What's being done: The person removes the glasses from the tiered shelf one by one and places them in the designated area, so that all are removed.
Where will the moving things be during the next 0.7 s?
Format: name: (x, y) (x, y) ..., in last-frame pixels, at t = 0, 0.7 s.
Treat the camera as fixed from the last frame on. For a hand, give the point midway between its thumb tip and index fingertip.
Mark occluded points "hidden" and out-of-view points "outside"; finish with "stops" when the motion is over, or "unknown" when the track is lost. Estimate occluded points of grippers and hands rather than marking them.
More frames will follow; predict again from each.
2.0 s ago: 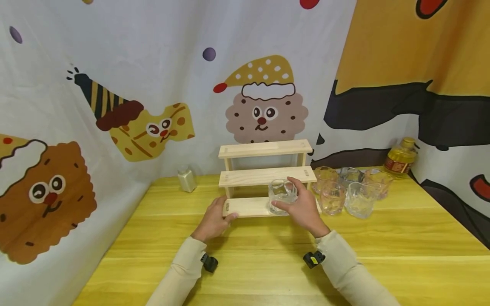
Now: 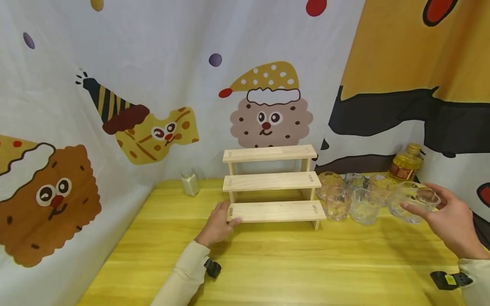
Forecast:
clear textured glass: (412, 202) (403, 209)
right hand: (423, 191) (409, 199)

